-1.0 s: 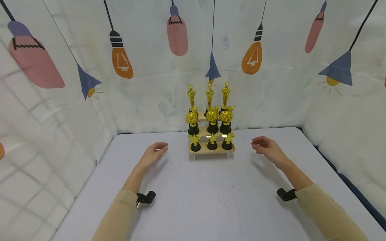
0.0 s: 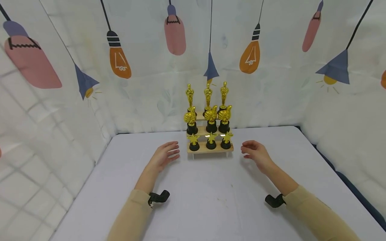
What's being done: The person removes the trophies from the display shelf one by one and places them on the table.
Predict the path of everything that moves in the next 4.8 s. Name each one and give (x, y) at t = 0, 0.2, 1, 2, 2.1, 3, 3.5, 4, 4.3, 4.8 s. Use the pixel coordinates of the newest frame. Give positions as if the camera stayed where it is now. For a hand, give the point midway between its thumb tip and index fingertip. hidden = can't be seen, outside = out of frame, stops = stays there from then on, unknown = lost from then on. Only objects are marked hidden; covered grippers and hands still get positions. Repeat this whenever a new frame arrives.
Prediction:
gold star trophy: (226, 141) (226, 141) (226, 141) (226, 141) (226, 141) (228, 142) (232, 145) (227, 149) (220, 155) (212, 159)
left hand: (170, 144) (172, 144) (181, 146) stops
right hand: (237, 148) (234, 148) (228, 146) (223, 143) (222, 143) (224, 145) (227, 148) (221, 153) (215, 159) (206, 164)

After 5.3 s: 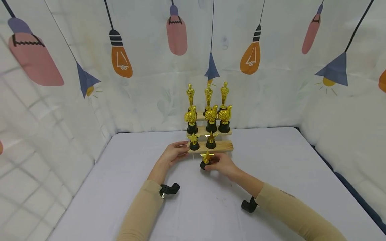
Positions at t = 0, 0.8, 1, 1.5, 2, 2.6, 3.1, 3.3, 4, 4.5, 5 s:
gold star trophy: (206, 161) (193, 162) stops
right hand: (200, 165) (188, 167) (187, 167) (188, 166) (192, 168) (202, 161) (213, 145) (212, 144) (208, 141) (207, 142) (206, 144)

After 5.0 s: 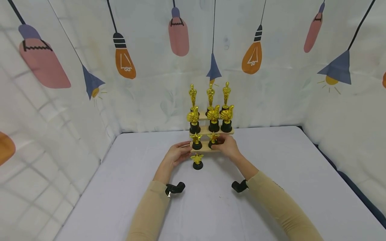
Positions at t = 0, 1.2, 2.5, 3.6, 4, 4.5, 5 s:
gold star trophy: (213, 141) (214, 144) (211, 159) stops
right hand: (208, 144) (209, 149) (206, 164) (209, 162) (209, 159) (207, 150) (203, 147)

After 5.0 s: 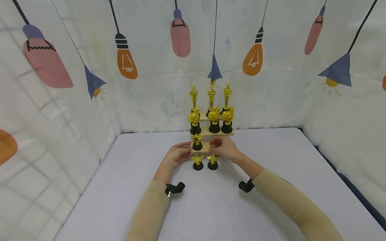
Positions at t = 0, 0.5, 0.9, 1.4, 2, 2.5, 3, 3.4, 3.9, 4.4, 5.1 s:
gold star trophy: (197, 142) (197, 142) (196, 142) (197, 142) (197, 142) (200, 143) (200, 143) (202, 143) (207, 143) (212, 144) (218, 145)
right hand: (203, 148) (198, 144) (195, 143) (193, 143) (191, 145) (195, 145) (195, 146) (196, 147) (201, 146) (207, 149) (214, 149)

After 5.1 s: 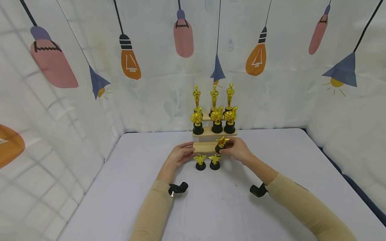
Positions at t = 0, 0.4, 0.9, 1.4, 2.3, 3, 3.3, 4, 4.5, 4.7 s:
gold star trophy: (221, 145) (225, 148) (230, 152) (228, 159) (230, 162) stops
right hand: (216, 149) (220, 151) (224, 156) (224, 164) (226, 166) (236, 150) (236, 135) (230, 127) (229, 125) (229, 123)

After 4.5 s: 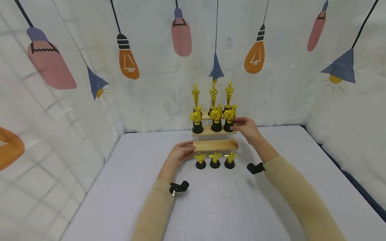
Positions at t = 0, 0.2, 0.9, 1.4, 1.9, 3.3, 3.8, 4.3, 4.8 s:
gold thumbs-up trophy: (229, 118) (229, 118) (229, 118) (230, 119) (232, 122) (229, 140) (222, 147) (212, 157) (205, 162)
right hand: (229, 123) (228, 122) (225, 121) (226, 122) (228, 126) (224, 145) (217, 152) (206, 162) (200, 167)

